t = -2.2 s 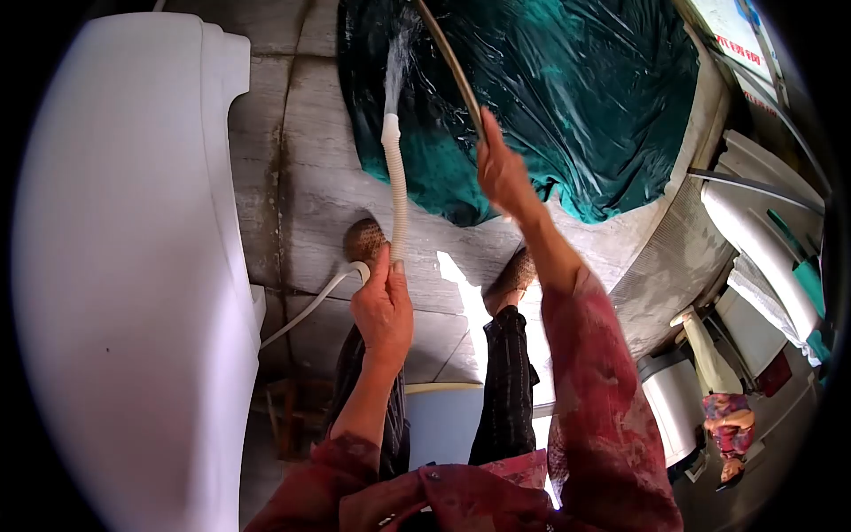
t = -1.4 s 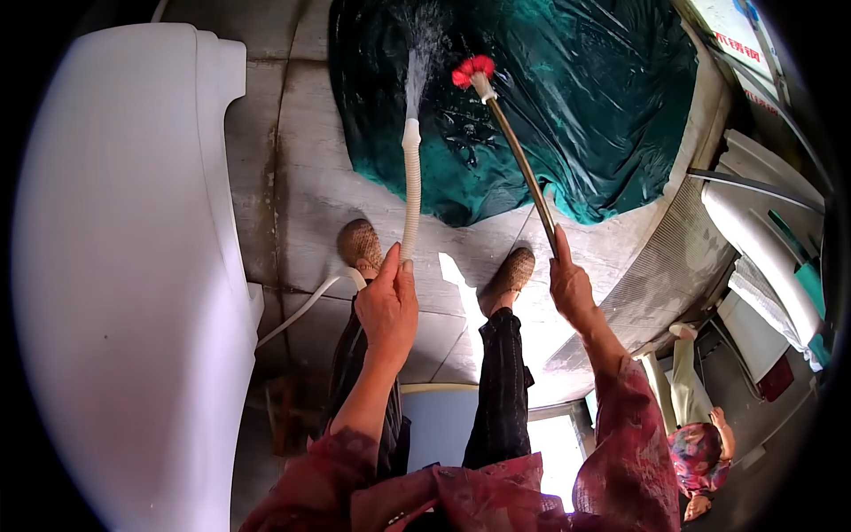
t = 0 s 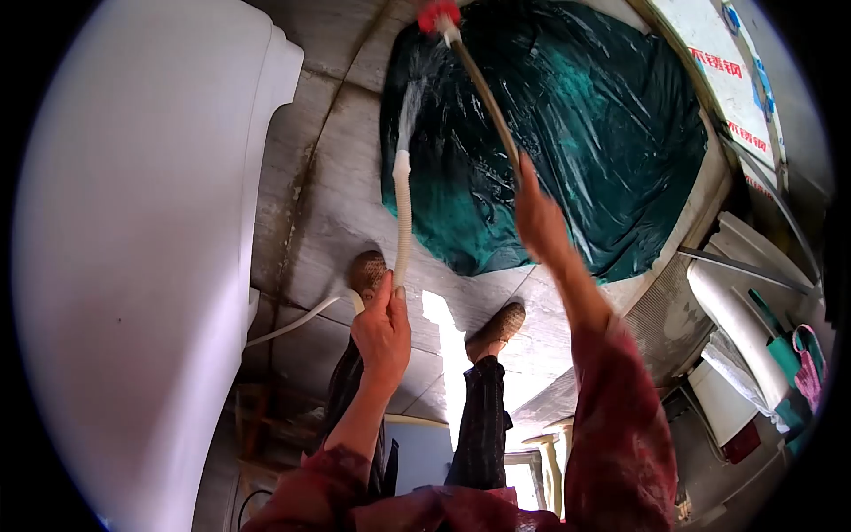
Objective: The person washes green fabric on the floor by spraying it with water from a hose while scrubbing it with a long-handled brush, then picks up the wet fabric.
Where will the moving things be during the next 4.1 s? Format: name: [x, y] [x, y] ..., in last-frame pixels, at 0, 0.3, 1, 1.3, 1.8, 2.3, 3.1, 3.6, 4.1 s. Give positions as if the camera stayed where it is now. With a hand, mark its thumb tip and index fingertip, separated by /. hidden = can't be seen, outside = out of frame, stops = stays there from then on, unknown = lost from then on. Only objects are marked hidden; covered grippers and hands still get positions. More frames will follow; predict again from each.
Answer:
white corrugated hose: [404, 246] [403, 241] [411, 248] [419, 249] [427, 253] [435, 254] [436, 257] [428, 254] [426, 255]
long-handled brush with red bristles: [487, 96] [482, 161] [462, 131] [521, 231] [542, 227] [558, 217] [539, 130] [528, 137] [519, 151]
left hand: [401, 291]/[393, 274] [398, 288]/[391, 273] [406, 293]/[399, 276] [410, 295]/[403, 277] [417, 294]/[410, 276] [424, 295]/[417, 279] [428, 298]/[421, 281] [421, 296]/[411, 279] [419, 298]/[410, 282]
right hand: [521, 198]/[529, 158] [514, 266]/[526, 227] [504, 239]/[510, 199] [549, 328]/[557, 295] [565, 321]/[575, 289] [577, 311]/[590, 278] [566, 221]/[576, 186] [545, 229]/[558, 195] [536, 243]/[550, 209]

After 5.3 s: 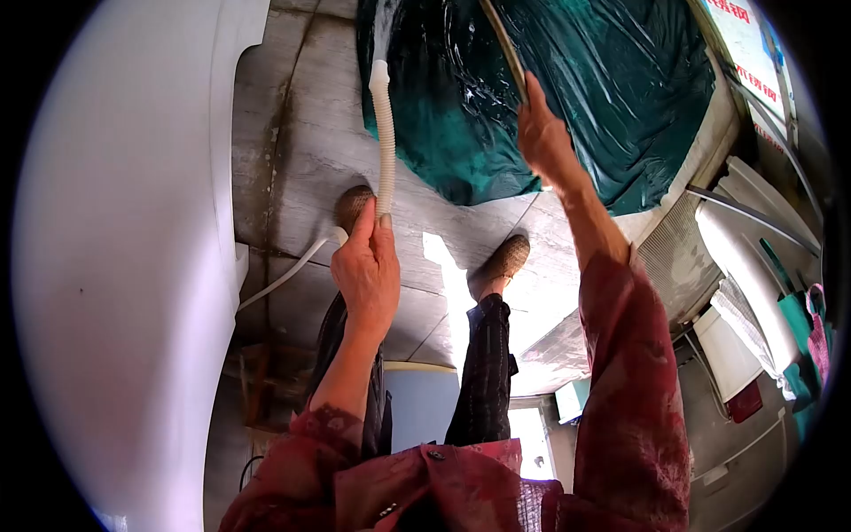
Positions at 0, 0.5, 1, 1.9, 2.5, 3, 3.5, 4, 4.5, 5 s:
white corrugated hose: [387, 169] [385, 168] [400, 167] [414, 172] [418, 175] [444, 180] [406, 166] [410, 167] [422, 174] [414, 178]
long-handled brush with red bristles: [500, 33] [443, 23] [504, 52] [530, 159] [527, 149] [532, 149] [522, 133] [524, 96] [509, 43] [518, 19]
left hand: [389, 218]/[378, 201] [384, 217]/[376, 197] [393, 215]/[384, 197] [405, 218]/[396, 201] [408, 222]/[398, 203] [424, 226]/[419, 204] [397, 219]/[392, 199] [400, 220]/[393, 199] [412, 221]/[406, 201] [406, 221]/[395, 199]
right hand: [522, 114]/[533, 79] [486, 120]/[490, 77] [539, 153]/[549, 114] [543, 268]/[560, 233] [543, 254]/[562, 218] [548, 262]/[564, 226] [542, 253]/[561, 216] [552, 235]/[569, 194] [541, 180]/[556, 142] [539, 122]/[551, 87]

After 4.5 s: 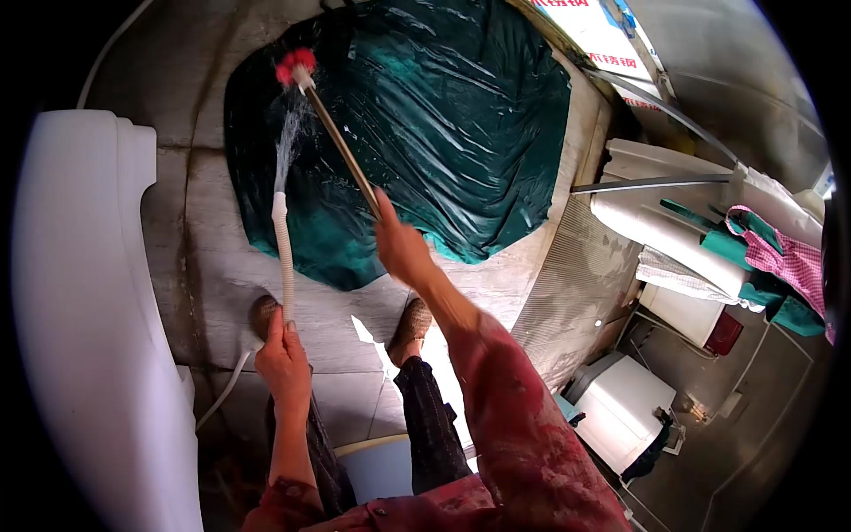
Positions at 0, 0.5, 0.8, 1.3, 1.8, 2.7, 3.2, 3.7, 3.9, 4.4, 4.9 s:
white corrugated hose: [289, 282] [281, 286] [270, 283] [272, 278] [274, 279] [243, 232] [304, 234] [235, 185] [236, 163] [423, 190] [468, 202]
long-handled brush with red bristles: [338, 140] [335, 118] [370, 237] [368, 228] [375, 179] [379, 270] [401, 261] [384, 268] [371, 272] [386, 272] [392, 281]
left hand: [290, 323]/[283, 307] [285, 324]/[274, 308] [278, 323]/[266, 305] [279, 320]/[267, 304] [278, 320]/[266, 303] [240, 270]/[233, 251] [295, 261]/[290, 250] [239, 207]/[233, 201] [236, 194]/[230, 181] [409, 224]/[420, 193] [448, 230]/[455, 207]
right hand: [396, 251]/[400, 213] [375, 203]/[379, 168] [412, 315]/[416, 283] [415, 317]/[419, 283] [424, 268]/[425, 233] [400, 367]/[404, 341] [407, 367]/[412, 344] [396, 373]/[400, 348] [389, 379]/[392, 353] [393, 375]/[399, 350] [398, 376]/[403, 352]

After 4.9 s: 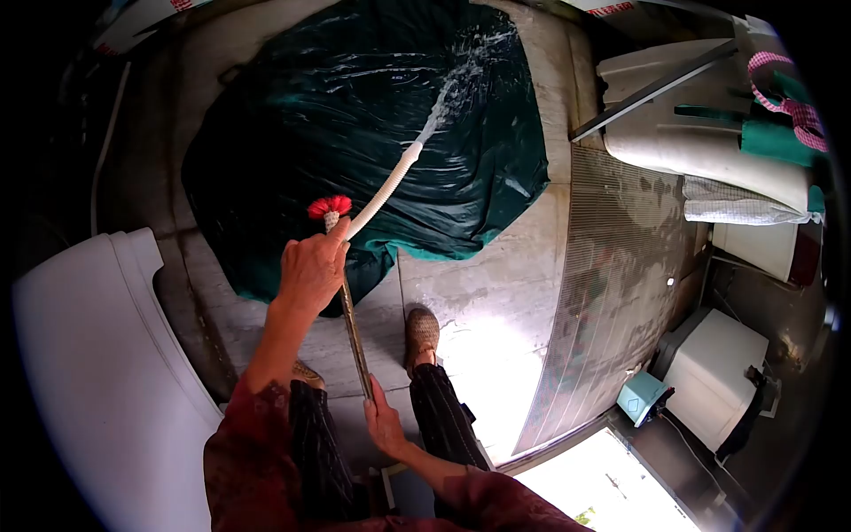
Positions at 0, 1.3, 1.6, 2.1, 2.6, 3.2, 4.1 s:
white corrugated hose: [375, 203] [350, 231] [348, 234] [200, 226] [214, 281] stops
long-handled brush with red bristles: [348, 303] [347, 303] [343, 305] [349, 306] [369, 296] [503, 288] [567, 496]
dark green fabric: [370, 141] [370, 141] [370, 141] [370, 141] [370, 141] [384, 132] [452, 139]
left hand: [342, 244]/[342, 218] [327, 264]/[323, 242] [338, 272]/[337, 248] [200, 240]/[193, 228] [281, 276]/[285, 295] [236, 288]/[237, 303] [322, 476]/[291, 463]
right hand: [367, 397]/[375, 372] [366, 400]/[374, 375] [365, 400]/[372, 375] [367, 400]/[375, 375] [371, 398]/[380, 375] [483, 407]/[492, 374] [546, 529]/[541, 521]

